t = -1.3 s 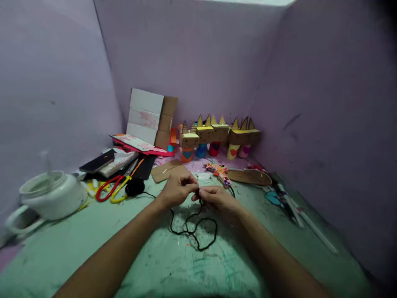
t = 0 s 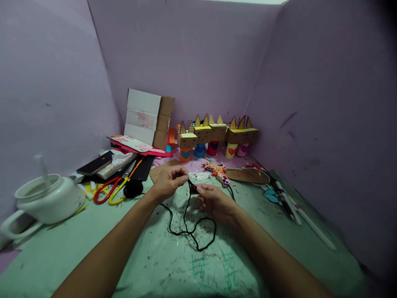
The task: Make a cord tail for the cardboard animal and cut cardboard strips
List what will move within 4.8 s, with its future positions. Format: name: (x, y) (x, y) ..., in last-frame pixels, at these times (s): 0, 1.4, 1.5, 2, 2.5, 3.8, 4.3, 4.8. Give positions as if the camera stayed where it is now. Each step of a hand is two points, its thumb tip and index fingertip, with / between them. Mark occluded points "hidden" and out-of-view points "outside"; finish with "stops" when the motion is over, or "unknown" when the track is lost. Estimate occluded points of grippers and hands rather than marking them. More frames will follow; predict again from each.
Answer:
black yarn cord: (189, 199) (189, 205) (190, 205) (194, 203) (185, 204) (191, 207) (194, 206) (195, 208)
left hand: (190, 177)/(187, 179) (189, 174)/(187, 177) (187, 172)/(184, 175) (183, 170)/(180, 173) (192, 183)/(193, 186) (191, 178)/(190, 183) (192, 183)/(191, 186) (189, 186)/(191, 189)
right hand: (195, 189)/(192, 188) (196, 192)/(199, 194) (196, 192)/(199, 194) (194, 191)/(194, 190) (193, 185)/(189, 193) (201, 186)/(199, 191) (202, 188)/(204, 192) (205, 190)/(204, 190)

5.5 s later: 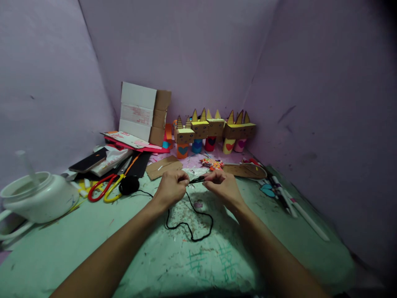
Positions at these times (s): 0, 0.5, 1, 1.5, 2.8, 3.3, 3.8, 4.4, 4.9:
black yarn cord: (192, 205) (193, 206) (193, 204) (192, 206) (196, 205) (201, 203) (209, 209) (210, 210) (208, 206)
left hand: (186, 182)/(189, 186) (186, 181)/(189, 185) (191, 185)/(193, 189) (193, 186)/(194, 190) (196, 183)/(195, 183) (196, 178)/(191, 178) (206, 189)/(203, 191) (208, 189)/(203, 194) (201, 181)/(197, 181)
right hand: (205, 183)/(205, 183) (206, 181)/(206, 177) (198, 183)/(197, 178) (193, 189)/(193, 188) (196, 187)/(197, 190) (202, 178)/(200, 179) (204, 174)/(203, 177) (206, 175)/(206, 180) (201, 179)/(202, 180)

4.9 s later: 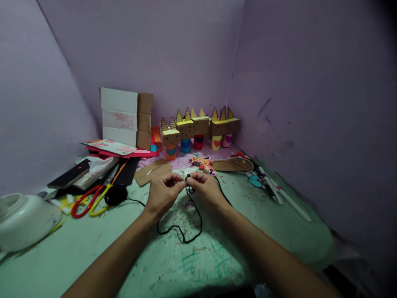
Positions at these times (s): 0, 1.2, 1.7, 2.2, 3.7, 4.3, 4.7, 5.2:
black yarn cord: (196, 206) (196, 209) (196, 210) (193, 209) (187, 206) (186, 205) (184, 205) (167, 204)
left hand: (187, 182)/(184, 183) (190, 187)/(186, 179) (189, 191)/(187, 190) (178, 175)/(174, 181) (177, 173)/(174, 177) (174, 171)/(169, 176) (177, 178)/(174, 180) (155, 173)/(153, 177)
right hand: (186, 180)/(189, 181) (186, 185)/(190, 192) (184, 193)/(186, 198) (186, 182)/(180, 184) (185, 182)/(186, 183) (186, 178)/(193, 185) (193, 174)/(197, 177) (200, 162)/(206, 173)

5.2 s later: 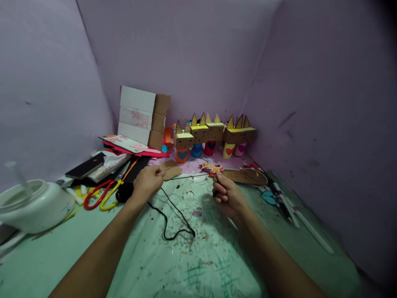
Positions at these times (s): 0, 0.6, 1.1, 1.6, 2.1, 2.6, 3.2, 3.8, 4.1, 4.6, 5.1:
black yarn cord: (177, 209) (179, 216) (170, 202) (175, 204) (185, 218) (183, 215) (180, 216) (182, 218) (182, 217) (183, 218) (184, 221)
left hand: (166, 175)/(163, 179) (189, 189)/(186, 192) (167, 186)/(165, 188) (174, 199)/(175, 198) (202, 196)/(202, 196) (196, 190)/(191, 194) (188, 178)/(184, 187) (198, 190)/(190, 188) (197, 188)/(189, 184) (192, 183)/(188, 179) (197, 187)/(195, 187)
right hand: (215, 171)/(219, 182) (195, 191)/(192, 195) (204, 177)/(204, 183) (211, 173)/(211, 181) (196, 184)/(196, 190) (195, 184)/(196, 191) (190, 190)/(193, 197) (196, 184)/(197, 185) (200, 185)/(200, 181) (191, 193)/(188, 190) (192, 194)/(195, 195)

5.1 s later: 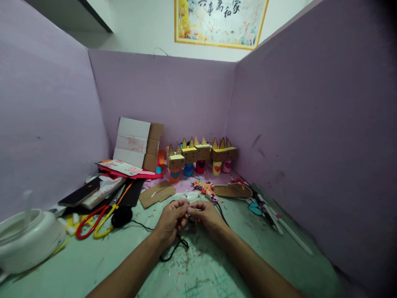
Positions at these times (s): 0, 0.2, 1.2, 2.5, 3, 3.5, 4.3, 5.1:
left hand: (190, 204)/(188, 205) (191, 204)/(189, 204) (194, 214)/(192, 219) (188, 217)/(185, 217) (185, 215)/(186, 216) (185, 214)/(187, 211) (187, 216)/(192, 215) (182, 204)/(182, 207)
right hand: (186, 210)/(189, 212) (193, 201)/(195, 205) (190, 205)/(185, 206) (190, 206)/(190, 207) (188, 207)/(191, 211) (188, 206)/(191, 208) (186, 208)/(186, 202) (189, 205)/(194, 213)

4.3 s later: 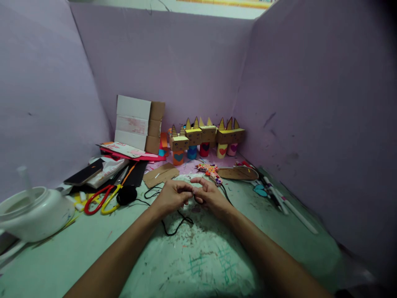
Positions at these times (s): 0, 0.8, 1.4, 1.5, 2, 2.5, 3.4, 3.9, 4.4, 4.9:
left hand: (191, 196)/(196, 195) (186, 185)/(186, 188) (183, 185)/(183, 190) (183, 186)/(185, 191) (187, 192)/(190, 196) (188, 195)/(190, 199) (190, 188)/(192, 189) (193, 188)/(192, 187) (199, 190)/(195, 185) (201, 194)/(195, 184)
right hand: (191, 188)/(190, 183) (193, 185)/(198, 193) (193, 189)/(198, 193) (194, 190)/(199, 194) (196, 185)/(193, 182) (190, 199)/(187, 195) (195, 188)/(198, 190) (193, 190)/(194, 191) (193, 189)/(195, 193) (195, 193)/(199, 196)

